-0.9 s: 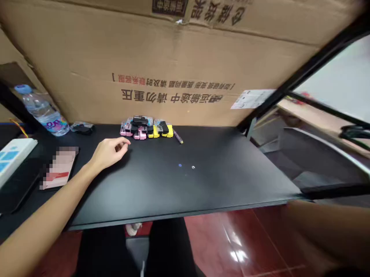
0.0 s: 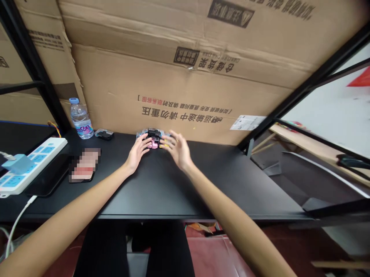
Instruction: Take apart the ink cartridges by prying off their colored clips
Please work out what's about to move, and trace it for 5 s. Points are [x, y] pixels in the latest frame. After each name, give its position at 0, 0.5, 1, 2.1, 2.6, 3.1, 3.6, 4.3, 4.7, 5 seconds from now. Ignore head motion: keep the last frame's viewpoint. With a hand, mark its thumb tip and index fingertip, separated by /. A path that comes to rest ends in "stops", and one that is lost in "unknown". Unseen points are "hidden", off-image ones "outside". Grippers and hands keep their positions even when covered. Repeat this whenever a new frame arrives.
clear ink cartridge: [157, 132] [157, 132] [157, 132] [157, 132] [155, 140] [152, 149] [152, 156] [157, 156] [155, 161] [155, 161]
black cartridge clip: [153, 132] [153, 132] [153, 132] [153, 132] [153, 132] [157, 145] [158, 153] [163, 149] [161, 153] [160, 153]
left hand: [140, 138]/[148, 134] [138, 135]/[147, 134] [126, 130]/[143, 130] [150, 158]/[154, 152] [149, 157]/[151, 147] [154, 147]/[154, 147] [155, 150]/[150, 155] stops

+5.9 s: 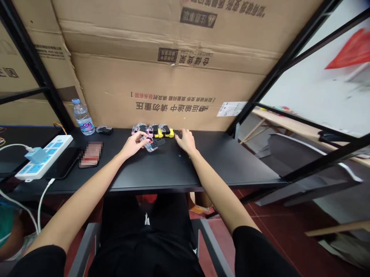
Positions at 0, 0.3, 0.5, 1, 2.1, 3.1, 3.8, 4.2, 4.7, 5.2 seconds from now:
clear ink cartridge: [150, 145] [148, 152] [146, 146] [146, 146] [145, 146] [148, 153] stops
black cartridge clip: [160, 142] [157, 153] [155, 148] [157, 150] [155, 151] [157, 147] stops
purple screwdriver with gold cap: [177, 138] [178, 138] [179, 131] [166, 133] [160, 135] [166, 136] stops
left hand: [149, 141]/[147, 139] [148, 143]/[147, 144] [148, 141]/[147, 138] [153, 152]/[152, 147] [153, 154]/[152, 148] [156, 157]/[158, 152] stops
right hand: [175, 135]/[176, 131] [176, 141]/[176, 137] [177, 133]/[175, 133] [166, 126]/[164, 131] [156, 138]/[156, 138] [162, 138]/[161, 140] [157, 140]/[160, 140] [154, 141]/[158, 143] [158, 140]/[160, 141] [155, 141]/[161, 143]

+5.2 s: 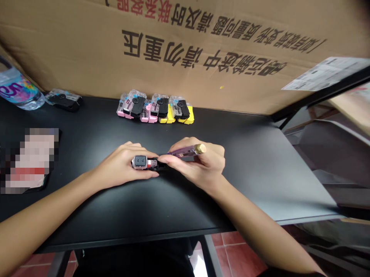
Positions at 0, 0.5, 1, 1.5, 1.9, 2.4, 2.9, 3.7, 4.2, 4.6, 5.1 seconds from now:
clear ink cartridge: [143, 162] [142, 161] [142, 161] [139, 154] [137, 150] [135, 137] [140, 135] [140, 137] [147, 145] stops
black cartridge clip: [161, 165] [162, 164] [159, 163] [159, 154] [157, 151] [156, 147] [154, 153] [151, 154] [156, 166] [156, 167] [156, 171]
purple screwdriver with gold cap: [184, 152] [189, 152] [182, 159] [194, 154] [200, 144] [177, 143] [169, 153] [167, 156] [174, 156] [173, 159] [176, 159]
left hand: [158, 173]/[159, 163] [156, 171]/[160, 158] [156, 170]/[159, 159] [155, 164]/[154, 149] [157, 163]/[154, 137] [151, 145]/[144, 135] [149, 140]/[146, 141] [147, 142]/[139, 145] [152, 152]/[144, 153] [151, 155]/[141, 153] [151, 153]/[145, 155]
right hand: [156, 157]/[171, 159] [168, 153]/[175, 158] [159, 165]/[167, 167] [162, 153]/[176, 158] [173, 138]/[184, 147] [166, 145]/[164, 144] [153, 158]/[154, 153] [151, 158]/[157, 156] [156, 159]/[170, 172] [159, 160]/[175, 170] [157, 157]/[174, 167]

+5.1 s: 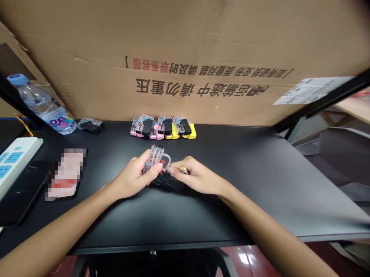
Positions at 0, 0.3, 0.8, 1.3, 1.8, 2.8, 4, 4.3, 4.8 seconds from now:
clear ink cartridge: [157, 159] [152, 155] [154, 155] [156, 172] [155, 162] [151, 155] [163, 208] [154, 218] [124, 138]
black cartridge clip: [166, 180] [162, 171] [163, 170] [169, 180] [168, 181] [163, 168] [172, 188] [169, 187] [207, 132]
purple screwdriver with gold cap: [182, 169] [176, 171] [177, 166] [186, 178] [188, 170] [185, 165] [201, 196] [207, 202] [218, 136]
left hand: [161, 165]/[156, 167] [156, 160]/[149, 161] [158, 161]/[149, 162] [160, 178]/[155, 169] [160, 170]/[150, 168] [157, 160]/[153, 158] [158, 194]/[158, 197] [149, 189]/[145, 200] [130, 139]/[119, 124]
right hand: [166, 168]/[182, 177] [159, 176]/[163, 171] [160, 173]/[167, 174] [168, 176]/[183, 186] [166, 171]/[194, 174] [162, 171]/[165, 168] [176, 190]/[162, 184] [179, 190]/[162, 179] [202, 135]/[201, 130]

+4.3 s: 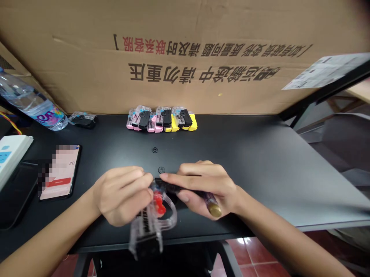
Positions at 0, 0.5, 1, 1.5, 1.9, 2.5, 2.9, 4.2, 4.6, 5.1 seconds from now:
clear ink cartridge: [150, 225] [119, 133] [118, 139] [103, 130] stops
black cartridge clip: [168, 187] [209, 123] [210, 126] [210, 130] stops
clear ink cartridge: [138, 117] [138, 117] [138, 117] [133, 119] [139, 149] [115, 135] [123, 142] [148, 162] stops
black cartridge clip: [145, 120] [145, 120] [145, 120] [142, 121] [154, 149] [141, 130] [147, 143] [166, 168] stops
purple screwdriver with gold cap: [210, 203] [220, 127] [212, 123] [191, 143] [169, 162] [183, 160] [173, 148] [187, 151] [188, 156] [186, 146]
left hand: [146, 190]/[142, 201] [125, 134]/[113, 117] [122, 137]/[115, 134] [123, 141]/[123, 136] [145, 151]/[144, 133] [133, 133]/[123, 131] [139, 141]/[130, 136] [160, 174]/[159, 157] stops
right hand: [180, 190]/[160, 177] [204, 126]/[202, 121] [201, 122]/[201, 114] [143, 127]/[141, 115] [156, 152]/[150, 138] [163, 169]/[165, 153] [161, 150]/[163, 143] [175, 156]/[171, 156] [178, 162]/[172, 165] [172, 153]/[170, 154]

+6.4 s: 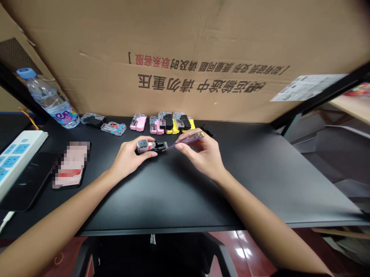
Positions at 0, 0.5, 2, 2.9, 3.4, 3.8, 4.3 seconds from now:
clear ink cartridge: [146, 145] [146, 145] [157, 142] [163, 152] [142, 132] [135, 151] [129, 156]
black cartridge clip: [161, 146] [161, 146] [161, 155] [170, 162] [179, 148] [202, 141] hidden
purple screwdriver with gold cap: [186, 140] [187, 140] [179, 153] [184, 159] [195, 146] [212, 137] [196, 136]
left hand: [157, 153]/[154, 142] [157, 152]/[154, 142] [157, 152]/[156, 143] [157, 159]/[160, 150] [141, 141]/[140, 123] [135, 150]/[130, 148] [124, 150]/[127, 148]
right hand: [175, 144]/[180, 142] [177, 144]/[180, 142] [165, 155]/[165, 155] [172, 157]/[185, 169] [184, 146]/[194, 155] [207, 138]/[209, 141] [192, 135]/[189, 134]

